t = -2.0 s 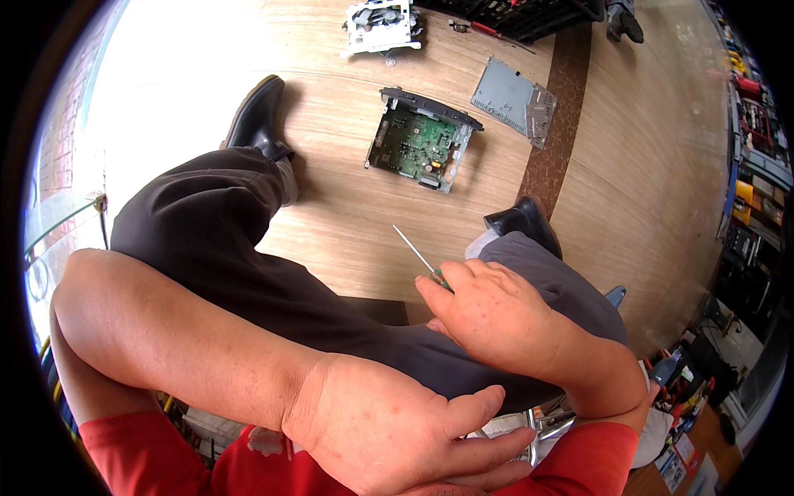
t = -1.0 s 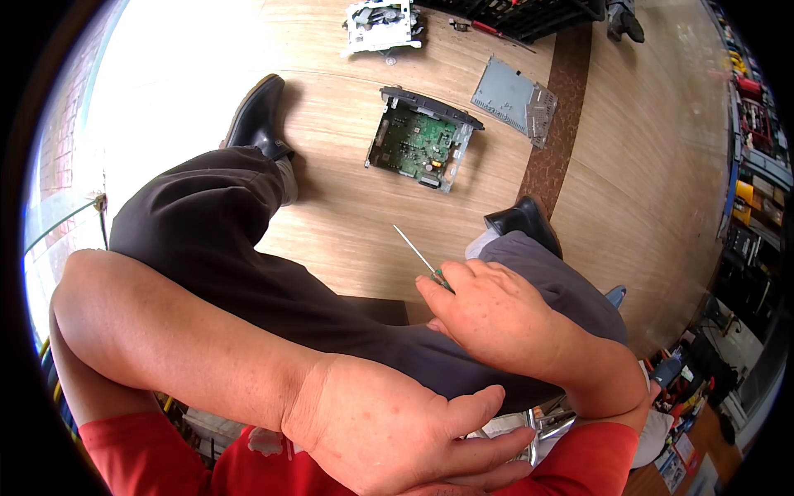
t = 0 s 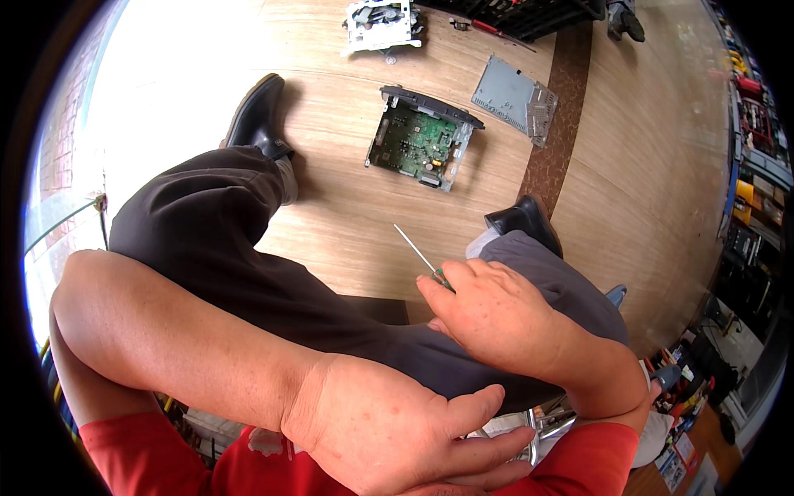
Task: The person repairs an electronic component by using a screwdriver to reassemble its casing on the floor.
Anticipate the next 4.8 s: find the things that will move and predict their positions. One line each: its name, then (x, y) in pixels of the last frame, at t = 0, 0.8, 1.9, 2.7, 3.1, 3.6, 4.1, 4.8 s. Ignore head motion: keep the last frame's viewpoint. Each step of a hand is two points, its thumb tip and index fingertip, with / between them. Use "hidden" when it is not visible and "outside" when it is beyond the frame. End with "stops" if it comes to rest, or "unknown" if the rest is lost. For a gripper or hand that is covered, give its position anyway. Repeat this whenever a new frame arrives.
green-handled screwdriver: (434, 270) (435, 271) (435, 271) (438, 272) (413, 281) (385, 290) (380, 288) (405, 285)
left hand: (423, 485)/(492, 477) (434, 472)/(499, 474) (431, 479)/(498, 479) (431, 474)/(493, 475) (459, 372)/(502, 353) (352, 187)/(364, 158) (429, 177)/(419, 151) (449, 158)/(439, 131)
right hand: (439, 320)/(437, 291) (439, 320)/(437, 291) (439, 319)/(436, 290) (441, 314)/(437, 290) (423, 342)/(413, 324) (407, 331)/(407, 324) (409, 338)/(397, 328) (427, 348)/(408, 326)

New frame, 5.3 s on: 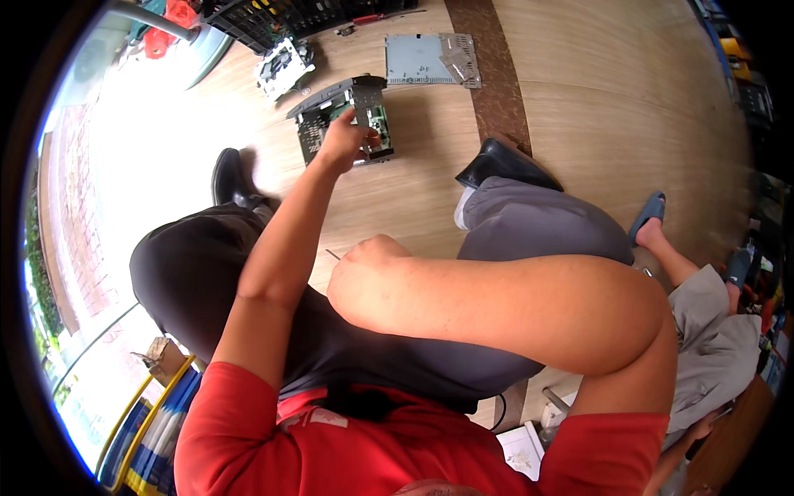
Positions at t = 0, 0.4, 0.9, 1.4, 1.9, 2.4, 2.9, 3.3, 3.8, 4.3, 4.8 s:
open car stereo chassis with green circuit board: (344, 122) (367, 120) (353, 124) stops
green-handled screwdriver: (340, 259) (333, 262) (336, 262) (353, 257) (371, 253) (339, 238) (346, 235) stops
left hand: (372, 132)/(373, 112) (350, 130)/(357, 112) (331, 129)/(327, 117) (309, 252)/(320, 222) (301, 443)/(341, 445) (310, 438)/(338, 440) (306, 451)/(337, 456) (304, 453)/(334, 456) (304, 443)/(338, 450) (300, 446)/(327, 453) (282, 443)/(310, 450)
right hand: (381, 304)/(375, 303) (372, 302)/(371, 301) (377, 300)/(376, 299) (364, 295)/(368, 289) (377, 296)/(383, 272) (350, 284)/(355, 258) (359, 283)/(356, 253) (356, 278)/(357, 251) (361, 284)/(354, 248) (354, 280)/(354, 251) (355, 278)/(355, 250)

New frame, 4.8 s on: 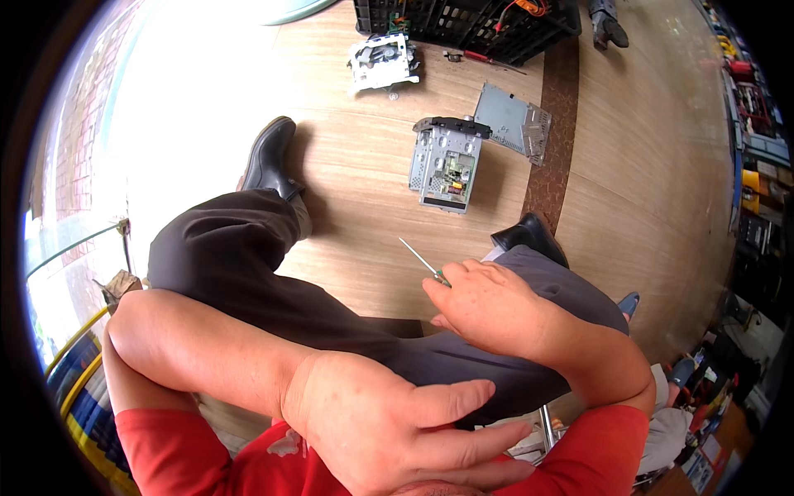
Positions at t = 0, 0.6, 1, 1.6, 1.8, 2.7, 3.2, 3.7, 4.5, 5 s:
left hand: (460, 471)/(504, 468) outside/(504, 478) (459, 483)/(513, 464) (464, 464)/(504, 460) (458, 461)/(493, 460) (459, 457)/(493, 448) (494, 461)/(532, 459) (466, 467)/(516, 460) (485, 462)/(530, 453) (480, 472)/(525, 463)

